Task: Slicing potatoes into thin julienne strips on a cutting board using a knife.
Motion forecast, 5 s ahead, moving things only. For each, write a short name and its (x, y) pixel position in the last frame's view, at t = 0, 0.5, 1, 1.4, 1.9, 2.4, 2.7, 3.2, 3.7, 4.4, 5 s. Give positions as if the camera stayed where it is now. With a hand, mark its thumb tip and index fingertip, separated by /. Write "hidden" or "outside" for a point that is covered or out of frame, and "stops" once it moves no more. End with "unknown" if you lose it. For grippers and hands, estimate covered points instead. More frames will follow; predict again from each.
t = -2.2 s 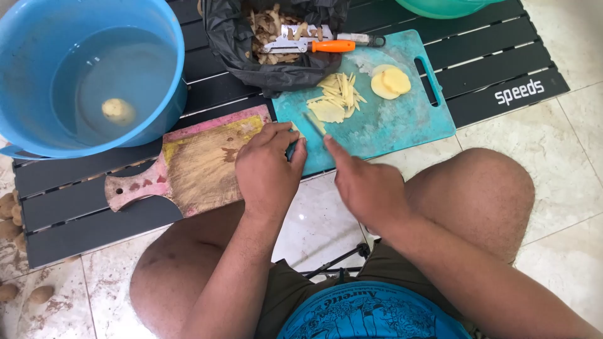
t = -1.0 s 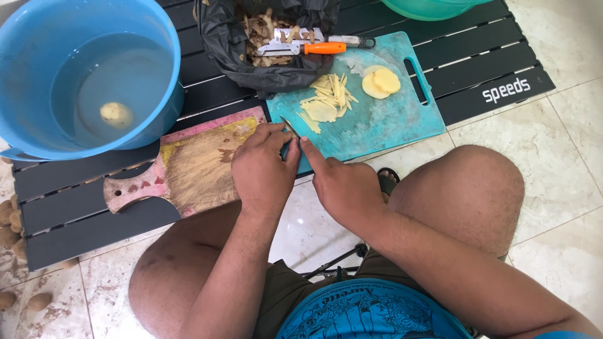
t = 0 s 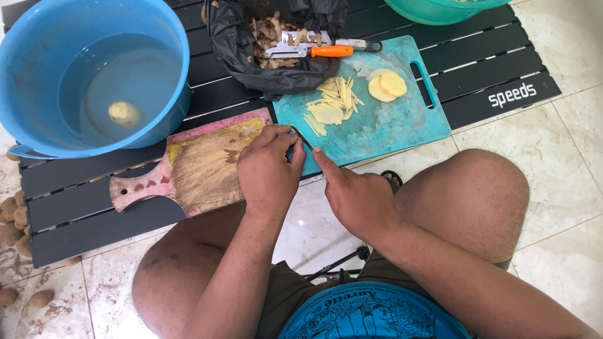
small knife with orange handle: (309, 144) (300, 136) (311, 145) (310, 146) (300, 136) (310, 144) (309, 146) (301, 139) (310, 143) (349, 124) (354, 126)
left hand: (296, 142)/(297, 138) (299, 143)/(296, 139) (294, 142)/(295, 136) (294, 142)/(296, 137) (294, 142)/(295, 137) (296, 144)/(297, 138) (296, 143)/(297, 138) (295, 143)/(296, 138) (293, 146)/(292, 136) (293, 142)/(292, 130) (316, 140)/(318, 122)
right hand: (334, 180)/(319, 153) (325, 174)/(311, 146) (336, 181)/(320, 154) (334, 182)/(320, 155) (326, 174)/(312, 147) (334, 181)/(322, 156) (332, 180)/(320, 155) (324, 176)/(311, 149) (334, 178)/(321, 153) (367, 135)/(348, 116) (373, 135)/(352, 123)

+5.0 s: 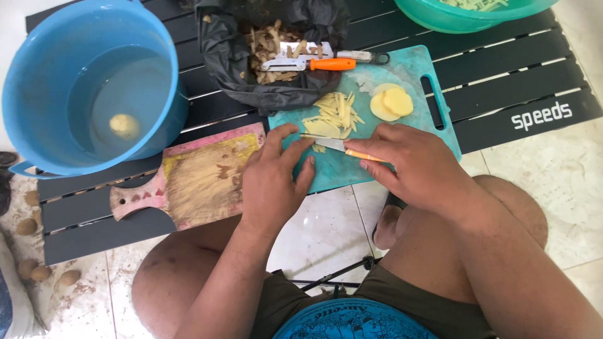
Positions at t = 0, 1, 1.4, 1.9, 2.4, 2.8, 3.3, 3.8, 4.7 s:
small knife with orange handle: (347, 150) (383, 135) (376, 143) (423, 93) (457, 56) (452, 59) (413, 103) (343, 166) (315, 153)
round potato slice: (399, 102) (399, 102) (399, 102) (399, 102) (400, 100) (401, 94) (295, 75) (278, 134) (291, 155)
left hand: (307, 161)/(310, 142) (304, 147)/(306, 135) (334, 148)/(348, 133) (333, 135)/(330, 115) (401, 112)/(389, 87) (396, 102)/(384, 90) (274, 78)/(274, 92) (269, 135)/(268, 134) (298, 168)/(288, 145)
right hand: (366, 160)/(345, 146) (406, 148)/(383, 133) (396, 149)/(375, 134) (430, 111)/(420, 92) (460, 70)/(451, 85) (455, 73)/(445, 81) (425, 126)/(411, 118) (355, 184)/(363, 182) (350, 197)/(327, 160)

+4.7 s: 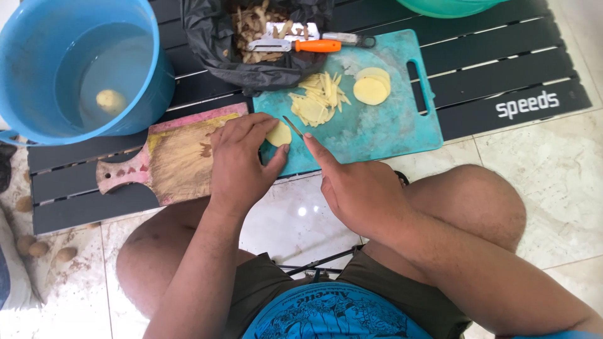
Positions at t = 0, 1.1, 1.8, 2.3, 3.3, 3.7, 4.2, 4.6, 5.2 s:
right hand: (331, 177)/(312, 139) (323, 183)/(306, 144) (318, 189)/(302, 146) (319, 177)/(306, 137) (311, 183)/(299, 145) (317, 178)/(304, 139) (314, 186)/(301, 148) stops

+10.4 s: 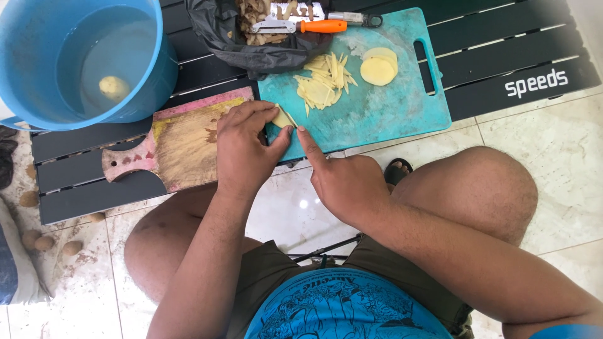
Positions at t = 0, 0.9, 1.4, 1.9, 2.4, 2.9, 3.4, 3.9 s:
small knife with orange handle: (295, 124) (288, 117) (295, 118) (293, 123) (290, 122) (290, 111) (296, 122) (294, 123)
right hand: (321, 169)/(305, 132) (313, 161)/(296, 125) (322, 165)/(306, 127) (320, 168)/(304, 130) (313, 168)/(301, 130) (313, 157)/(302, 119) (321, 169)/(307, 133) (320, 171)/(305, 132)

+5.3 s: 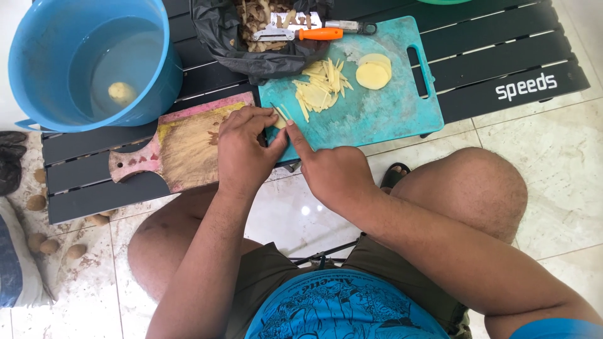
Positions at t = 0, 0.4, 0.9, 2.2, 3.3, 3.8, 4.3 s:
small knife with orange handle: (284, 118) (288, 121) (293, 124) (300, 134) (292, 120) (291, 126) (287, 125)
left hand: (285, 130)/(277, 119) (286, 130)/(277, 119) (285, 129)/(277, 120) (287, 137)/(291, 118) (281, 131)/(269, 116) stops
right hand: (308, 161)/(296, 129) (311, 162)/(298, 131) (320, 167)/(304, 133) (320, 159)/(306, 129) (324, 163)/(304, 128) (322, 166)/(301, 132) (314, 164)/(297, 132)

